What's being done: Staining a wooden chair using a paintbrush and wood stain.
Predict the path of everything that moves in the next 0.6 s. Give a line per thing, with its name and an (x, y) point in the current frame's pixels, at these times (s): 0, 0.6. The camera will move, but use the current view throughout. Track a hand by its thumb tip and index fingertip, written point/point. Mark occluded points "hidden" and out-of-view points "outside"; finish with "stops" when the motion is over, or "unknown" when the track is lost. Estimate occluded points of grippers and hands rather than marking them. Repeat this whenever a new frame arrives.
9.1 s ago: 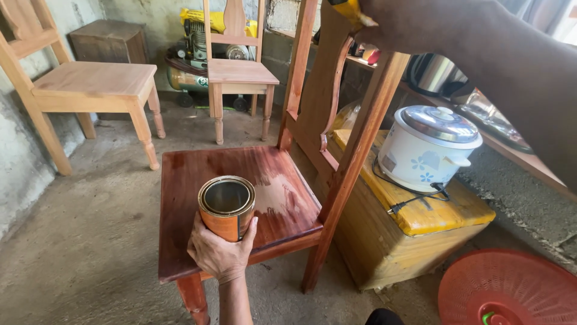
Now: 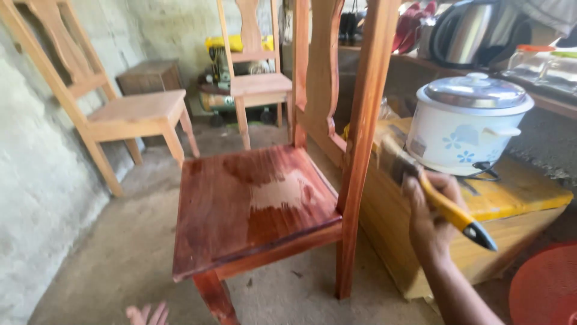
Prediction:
left hand: (129, 296)/(161, 289) (150, 277)/(205, 261)
right hand: (418, 180)/(426, 181) (426, 189)/(432, 191)

